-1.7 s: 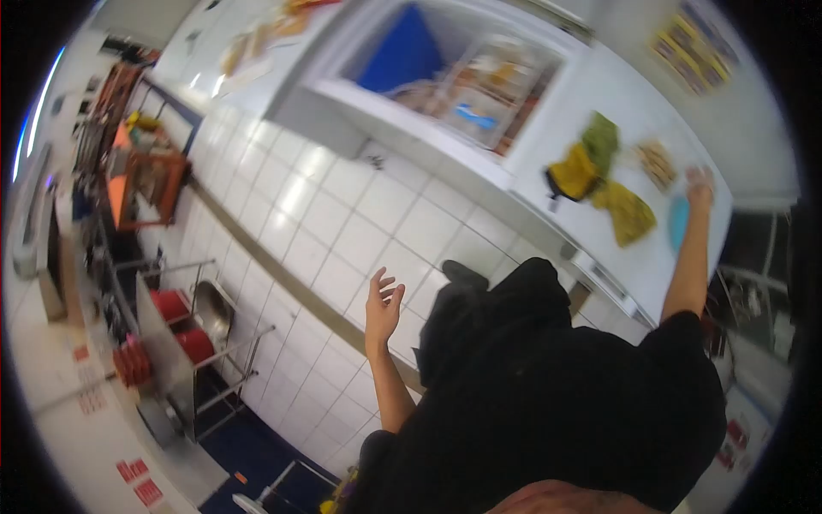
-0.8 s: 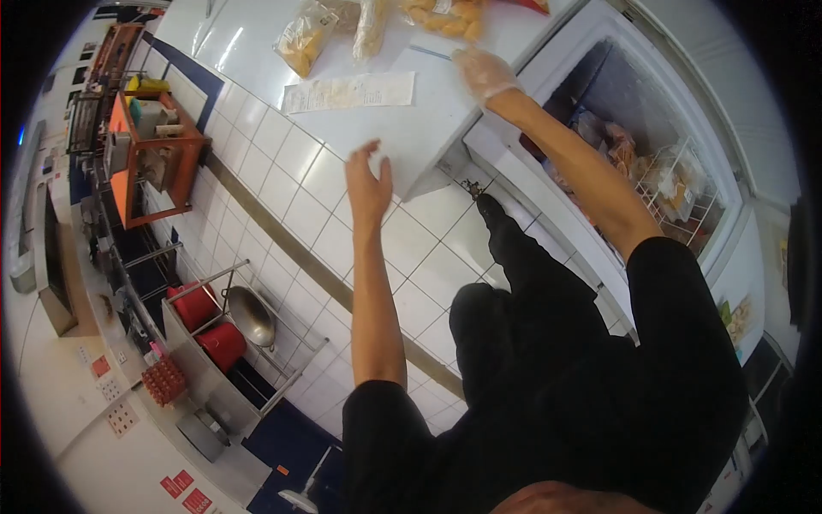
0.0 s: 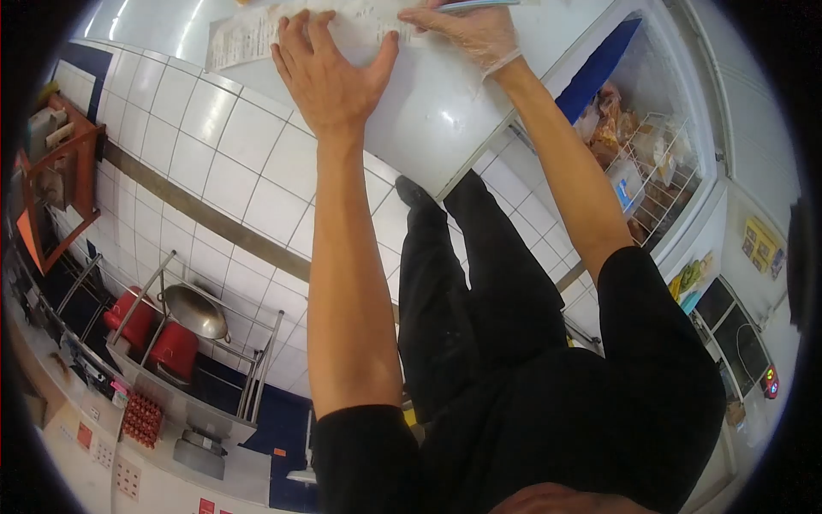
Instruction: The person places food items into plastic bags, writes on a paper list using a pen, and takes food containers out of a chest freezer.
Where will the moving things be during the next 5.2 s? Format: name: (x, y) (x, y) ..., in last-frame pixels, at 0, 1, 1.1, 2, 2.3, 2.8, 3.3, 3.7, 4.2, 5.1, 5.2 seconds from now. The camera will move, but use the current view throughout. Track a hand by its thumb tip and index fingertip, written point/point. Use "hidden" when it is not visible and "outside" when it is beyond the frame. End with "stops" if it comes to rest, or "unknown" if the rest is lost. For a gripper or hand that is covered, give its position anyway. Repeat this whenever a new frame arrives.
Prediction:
light blue pen: (470, 5) (452, 23) (453, 23) hidden hidden hidden hidden hidden hidden outside (498, 2)
right hand: (404, 10)/(426, 9) (419, 22)/(446, 29) (420, 22)/(448, 30) (428, 8)/(453, 22) (427, 10)/(454, 22) (427, 8)/(455, 21) (429, 2)/(454, 16) outside/(454, 17) outside/(452, 17) (534, 67)/(556, 24) (550, 174)/(567, 132)

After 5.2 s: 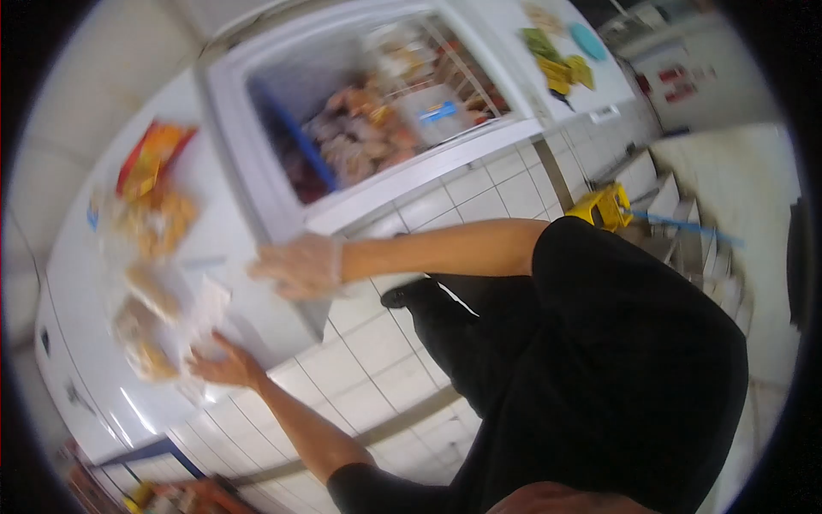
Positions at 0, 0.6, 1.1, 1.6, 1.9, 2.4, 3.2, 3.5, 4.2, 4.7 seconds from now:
clear bag of beige food pieces with dark bands: (543, 19) (543, 19) (545, 21) (541, 27) (543, 29) (537, 31) stops
left hand: (213, 332)/(191, 349) (438, 319)/(417, 327) (539, 228)/(520, 223) (576, 78)/(571, 68) (570, 31)/(564, 21) (553, 28)/(544, 16) (552, 29)/(539, 15) stops
right hand: (282, 294)/(258, 273) (607, 171)/(604, 167) (575, 33)/(573, 24) (567, 34)/(560, 26) (564, 38)/(560, 26) (562, 29)/(555, 23) (559, 27)/(550, 21) (557, 25)/(548, 19) (556, 26)/(546, 21) (549, 30)/(541, 24)

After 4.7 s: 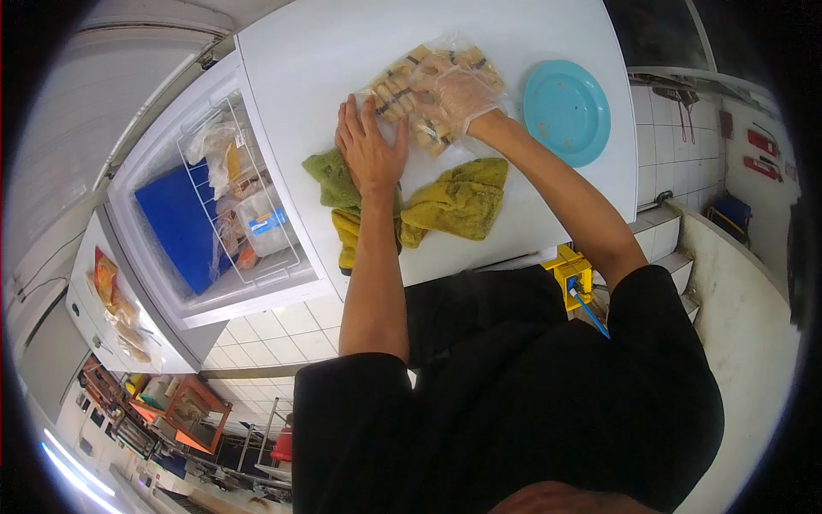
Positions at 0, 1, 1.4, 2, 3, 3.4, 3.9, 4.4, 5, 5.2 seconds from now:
clear bag of beige food pieces with dark bands: (432, 93) (431, 92) (430, 92) (432, 90) (431, 93) (433, 92) (435, 88) (436, 86) (455, 109) (456, 121)
left hand: (404, 121)/(370, 97) (402, 129)/(418, 101) (404, 127)/(418, 101) (401, 128)/(418, 102) (407, 126)/(416, 102) (418, 127)/(416, 103) (424, 131)/(417, 103) (420, 134)/(415, 102) (453, 173)/(450, 149) (464, 199)/(457, 166)
right hand: (420, 109)/(415, 87) (444, 113)/(441, 90) (447, 118)/(441, 100) (448, 122)/(441, 101) (449, 125)/(442, 103) (455, 160)/(445, 120) (463, 157)/(444, 124) (442, 153)/(426, 131) (494, 176)/(486, 157) (496, 112)/(491, 88)

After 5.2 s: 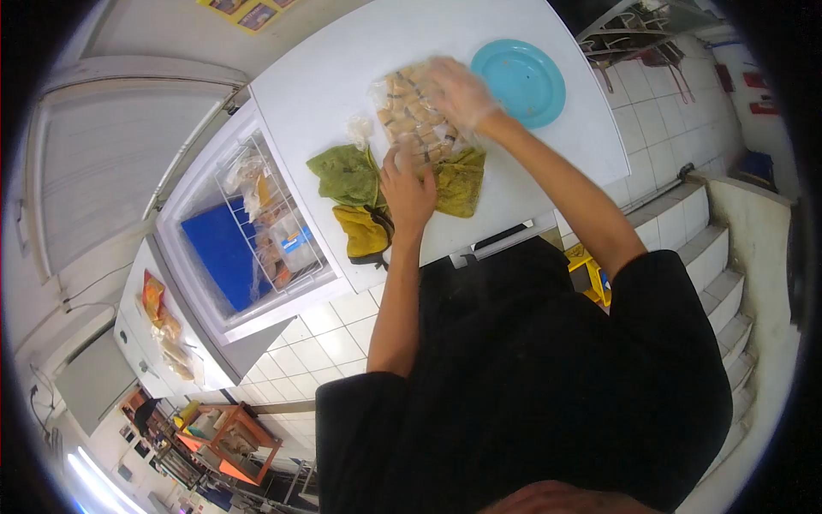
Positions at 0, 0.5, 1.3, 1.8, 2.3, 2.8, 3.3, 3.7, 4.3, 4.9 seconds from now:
clear bag of beige food pieces with dark bands: (416, 113) (422, 116) (331, 116) (183, 318) (156, 339) (151, 325) stops
left hand: (428, 168)/(414, 142) (432, 354)/(414, 350) (386, 400)/(381, 396) (349, 405)/(347, 401) (371, 417)/(375, 414) (322, 423)/(325, 419) (208, 409)/(203, 409) (225, 358)/(214, 348) (262, 316)/(246, 309) unknown
right hand: (434, 92)/(425, 76) (399, 73)/(411, 69) (266, 92)/(275, 58) (151, 335)/(150, 323) (139, 345)/(141, 340) (164, 319)/(163, 310) (343, 360)/(350, 352) (295, 314)/(298, 305) (242, 197)/(246, 189) (232, 170)/(237, 166)

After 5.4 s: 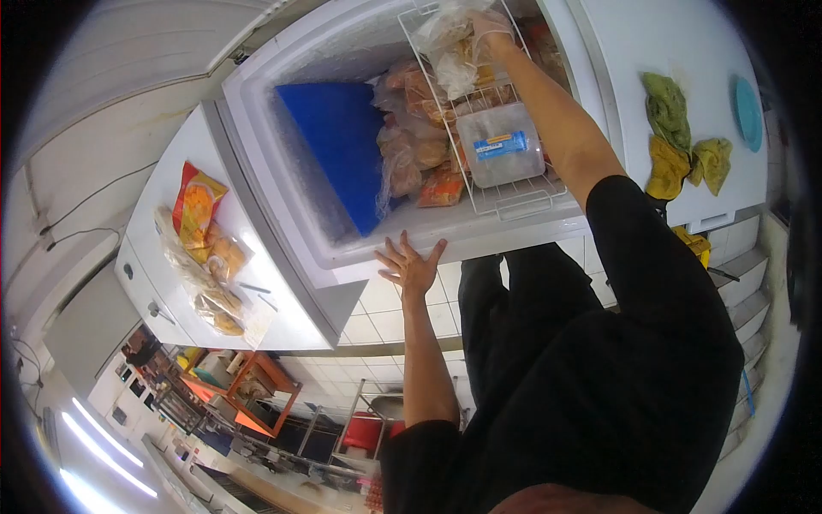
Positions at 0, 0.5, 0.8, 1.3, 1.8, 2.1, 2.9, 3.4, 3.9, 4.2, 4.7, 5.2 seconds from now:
light blue pen: (254, 288) (254, 288) (254, 288) (254, 288) (254, 288) (254, 288) (244, 277) (250, 313) stops
long clear plastic bag of pale food: (452, 23) (459, 29) (463, 25) (466, 16) (488, 54) (464, 29) stops
clear food container with yellow tape: (470, 59) (483, 63) (486, 62) (482, 67) (497, 85) (464, 74) hidden hidden hidden hidden hidden hidden
right hand: (464, 12)/(458, 15) (488, 21)/(479, 20) (491, 18)/(484, 17) (499, 13)/(489, 11) (532, 81)/(522, 76) (457, 47)/(449, 41) (252, 285)/(247, 276) (249, 321)/(249, 317) stops

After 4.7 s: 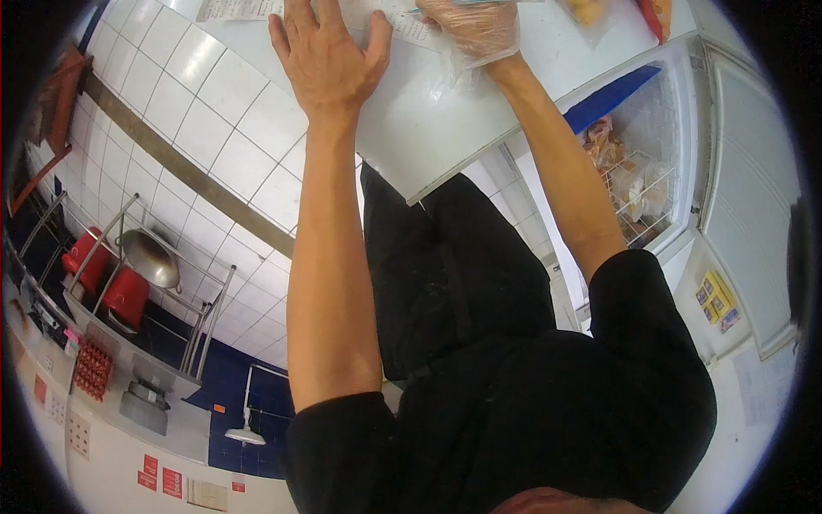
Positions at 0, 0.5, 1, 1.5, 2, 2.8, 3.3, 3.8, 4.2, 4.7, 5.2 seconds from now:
light blue pen: (470, 3) (472, 0) outside outside (503, 39) stops
long clear plastic bag of pale food: (652, 188) (652, 188) (652, 188) (652, 188) (652, 188) (652, 188) (652, 188) (647, 180) (668, 227) (668, 279) (655, 267)
small plastic bag of white food: (637, 195) (637, 195) (637, 195) (637, 195) (637, 195) (637, 195) (637, 195) (637, 195) (637, 195) (629, 184) (603, 229)
right hand: outside/(445, 5) outside/(443, 5) outside (492, 6)/(501, 5) (545, 140)/(559, 110) (614, 240)/(619, 233) (624, 225)/(625, 219) (656, 215)/(664, 208) (685, 266)/(686, 264) (680, 304)/(685, 306) (637, 214)/(630, 210)

